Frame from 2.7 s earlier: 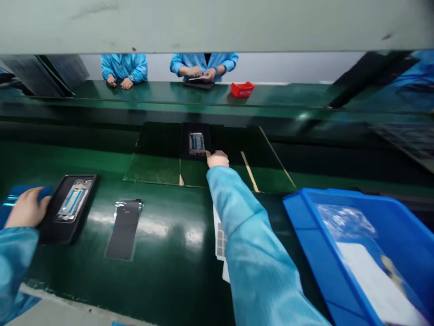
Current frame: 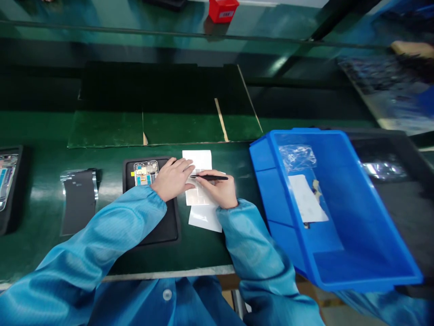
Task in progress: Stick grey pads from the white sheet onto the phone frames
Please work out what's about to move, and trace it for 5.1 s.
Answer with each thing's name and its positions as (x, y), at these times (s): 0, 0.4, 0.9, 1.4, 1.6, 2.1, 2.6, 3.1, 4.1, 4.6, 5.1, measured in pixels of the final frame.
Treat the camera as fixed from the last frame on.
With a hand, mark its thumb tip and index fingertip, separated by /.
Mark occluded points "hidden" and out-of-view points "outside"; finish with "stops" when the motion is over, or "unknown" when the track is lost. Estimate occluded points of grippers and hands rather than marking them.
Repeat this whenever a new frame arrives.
black tweezers: (211, 177) (211, 177) (211, 177) (215, 176) (223, 176) (200, 190) (186, 193) (171, 184) (166, 171) stops
small grey pad: hidden hidden hidden hidden (191, 180) (169, 195) (154, 195) (137, 190) (144, 175) stops
left hand: (192, 185)/(195, 168) (193, 184)/(194, 168) (193, 184)/(194, 168) (193, 185)/(194, 167) (192, 189)/(194, 164) (169, 191)/(166, 190) (144, 195)/(143, 190) (133, 188)/(134, 192) (139, 190)/(137, 180) stops
right hand: (196, 178)/(198, 175) (197, 178)/(199, 175) (196, 177)/(199, 175) (201, 176)/(205, 174) (204, 176)/(209, 174) (182, 200)/(185, 186) (160, 205)/(168, 192) (152, 189)/(160, 181) (149, 174)/(155, 173) stops

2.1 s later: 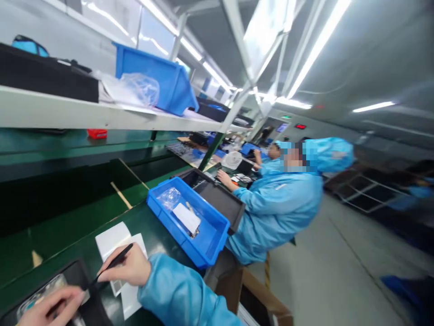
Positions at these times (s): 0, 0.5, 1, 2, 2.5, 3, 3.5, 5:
black tweezers: (115, 262) (99, 273) (83, 278) (77, 272) stops
small grey pad: (85, 296) (62, 306) outside (42, 304) (42, 307) stops
left hand: (85, 292)/(82, 297) (46, 322)/(44, 323) outside outside outside/(30, 325) stops
right hand: (99, 286)/(101, 269) (71, 308)/(80, 290) (58, 302)/(69, 286) (52, 293)/(61, 286) stops

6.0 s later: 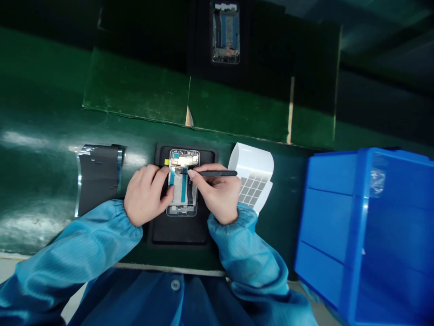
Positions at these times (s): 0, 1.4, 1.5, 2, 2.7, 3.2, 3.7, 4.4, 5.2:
black tweezers: (213, 173) (213, 173) (213, 172) (213, 172) (212, 172) (212, 173) (215, 171) (221, 169) (227, 170)
left hand: (171, 185)/(168, 170) (171, 184)/(168, 171) (170, 185)/(168, 171) (171, 185)/(168, 171) (171, 185)/(169, 171) (170, 185)/(177, 170) (170, 185)/(175, 169) (170, 196)/(178, 178) (167, 192)/(169, 180)
right hand: (190, 171)/(195, 170) (190, 170)/(195, 170) (190, 170)/(195, 170) (190, 170)/(195, 170) (190, 170)/(195, 170) (190, 170)/(194, 170) (193, 168)/(199, 168) (200, 165)/(206, 163) (209, 165)/(212, 162)

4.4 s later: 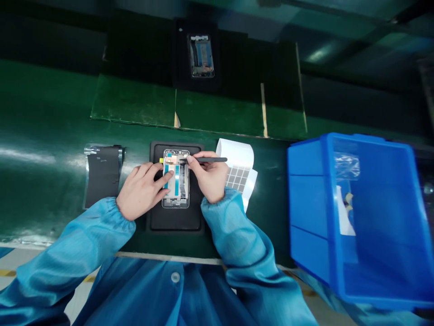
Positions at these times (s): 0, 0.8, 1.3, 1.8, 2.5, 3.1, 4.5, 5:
black tray with phone frame: (176, 187) (176, 187) (163, 185) (9, 164) (14, 160) stops
black tray with phone frame: (197, 56) (197, 56) (197, 56) (199, 52) (173, 63) (164, 187) (167, 183) (167, 183)
black tweezers: (206, 159) (211, 159) (236, 171) (199, 86) (218, 87) (254, 134) (258, 173) (253, 174)
left hand: (166, 188)/(172, 172) (163, 183)/(164, 173) (134, 178)/(133, 161) outside (99, 94)/(127, 111) (131, 198)/(139, 181) (223, 178)/(225, 161) (220, 180)/(226, 163)
right hand: (189, 157)/(194, 157) (194, 155)/(198, 155) (221, 163)/(224, 162) (192, 92)/(196, 85) (200, 91)/(202, 88) (239, 129)/(234, 117) (239, 170)/(241, 168) (238, 171)/(240, 169)

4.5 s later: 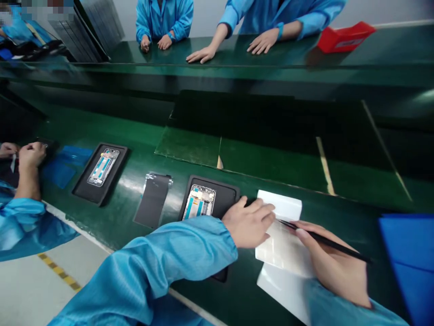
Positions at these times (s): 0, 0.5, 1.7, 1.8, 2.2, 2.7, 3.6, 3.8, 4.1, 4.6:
black tweezers: (323, 240) (316, 240) (313, 246) (314, 246) (313, 246) (313, 246) (300, 254) (278, 250) (257, 244) (256, 240)
small grey pad: hidden hidden hidden hidden hidden (273, 229) (242, 238) (224, 240) (214, 232) (215, 227)
right hand: (294, 228)/(296, 227) (292, 230)/(296, 228) (286, 237)/(287, 232) (286, 236)/(289, 232) (286, 236)/(288, 232) (285, 235)/(288, 232) (265, 243)/(273, 241) (247, 241)/(253, 239) (234, 238)/(241, 235) (233, 230)/(237, 231)

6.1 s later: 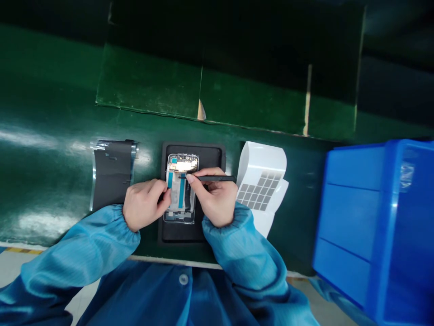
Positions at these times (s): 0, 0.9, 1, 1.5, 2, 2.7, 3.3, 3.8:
left hand: (166, 189)/(163, 195) (166, 189)/(163, 194) (166, 189)/(163, 194) (168, 189)/(172, 178) (168, 188)/(175, 174) (165, 188)/(175, 174) (168, 196)/(172, 178) (170, 197)/(171, 184)

